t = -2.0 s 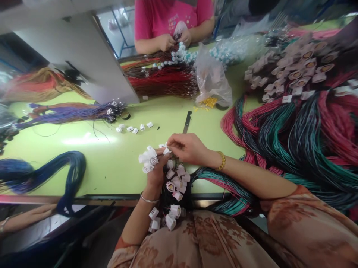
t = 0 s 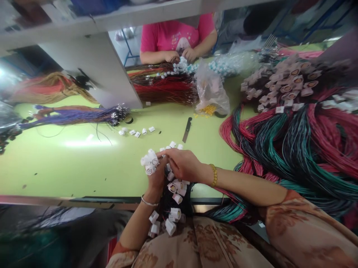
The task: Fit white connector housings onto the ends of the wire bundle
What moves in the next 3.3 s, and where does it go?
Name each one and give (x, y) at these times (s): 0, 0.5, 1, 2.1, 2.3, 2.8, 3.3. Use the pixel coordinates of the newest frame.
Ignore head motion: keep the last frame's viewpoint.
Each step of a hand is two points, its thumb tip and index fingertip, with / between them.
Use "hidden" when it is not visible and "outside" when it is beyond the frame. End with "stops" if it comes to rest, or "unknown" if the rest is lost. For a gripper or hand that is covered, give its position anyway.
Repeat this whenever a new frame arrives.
right hand: (171, 162)/(161, 159) (213, 116)/(209, 117) (208, 118)/(206, 119) (175, 148)/(174, 145) (172, 151)/(171, 152) (173, 156)/(169, 159) (169, 168)/(158, 161)

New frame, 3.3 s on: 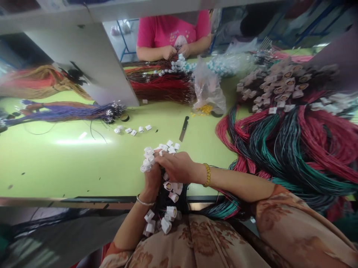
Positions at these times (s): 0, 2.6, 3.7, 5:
right hand: (166, 166)/(155, 159) (180, 127)/(183, 127) (176, 134)/(175, 130) (168, 160)/(156, 156)

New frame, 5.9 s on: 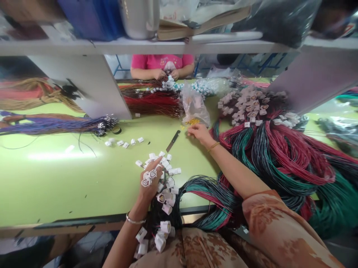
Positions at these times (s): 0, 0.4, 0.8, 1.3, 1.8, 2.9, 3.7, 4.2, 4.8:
left hand: (161, 167)/(162, 160) (159, 166)/(158, 164) (159, 169)/(155, 164) (160, 168)/(160, 165) unknown
right hand: (186, 130)/(188, 132) (169, 151)/(169, 149) (162, 164)/(159, 166) (163, 168)/(153, 169) (157, 175)/(149, 168) (173, 142)/(173, 141) (163, 164)/(159, 167) (163, 169)/(157, 170) (186, 128)/(183, 127)

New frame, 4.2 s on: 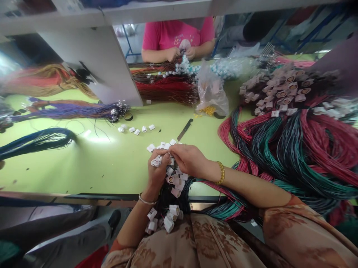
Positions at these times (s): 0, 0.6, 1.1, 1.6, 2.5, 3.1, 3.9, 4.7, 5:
left hand: (168, 154)/(167, 155) (170, 153)/(164, 149) (172, 156)/(172, 152) (172, 156)/(172, 149) (172, 157)/(165, 148) (170, 155)/(168, 154) unknown
right hand: (174, 157)/(167, 157) (200, 116)/(196, 115) (196, 116)/(197, 118) (178, 143)/(178, 141) (175, 153)/(174, 155) (174, 158)/(166, 153) (197, 117)/(198, 119) (174, 140)/(175, 138) (170, 147)/(170, 147)

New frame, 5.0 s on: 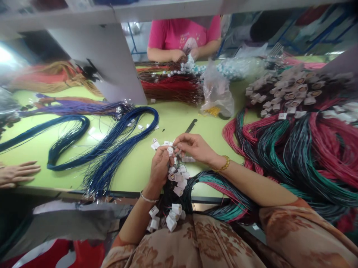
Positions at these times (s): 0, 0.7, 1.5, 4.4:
green and black wire bundle with white connectors: (178, 186) (177, 185) (177, 186) (198, 234)
left hand: (169, 149)/(170, 151) (170, 151)/(171, 152) (155, 147)/(158, 153) (180, 229)/(190, 216)
right hand: (175, 146)/(174, 146) (176, 150)/(172, 153) (180, 144)/(176, 139) (261, 226)/(260, 223)

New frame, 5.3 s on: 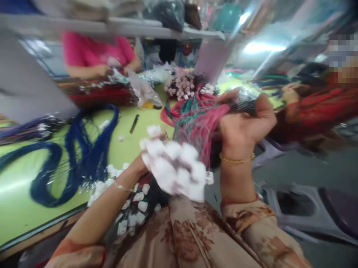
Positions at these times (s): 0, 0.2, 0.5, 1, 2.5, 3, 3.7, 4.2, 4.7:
green and black wire bundle with white connectors: (140, 199) (140, 199) (140, 199) (151, 208) (168, 187) stops
red and grey wire bundle with white connectors: (215, 119) (162, 111) (151, 130) (149, 142) (133, 137) (136, 135) (143, 136) stops
right hand: (259, 93)/(245, 95) (185, 95)/(182, 95) (158, 123)/(161, 125) (156, 188)/(152, 178) (130, 135)/(136, 138) (134, 145)/(130, 143) (149, 110)/(150, 110) (156, 115)/(153, 115) (152, 116)/(153, 117)

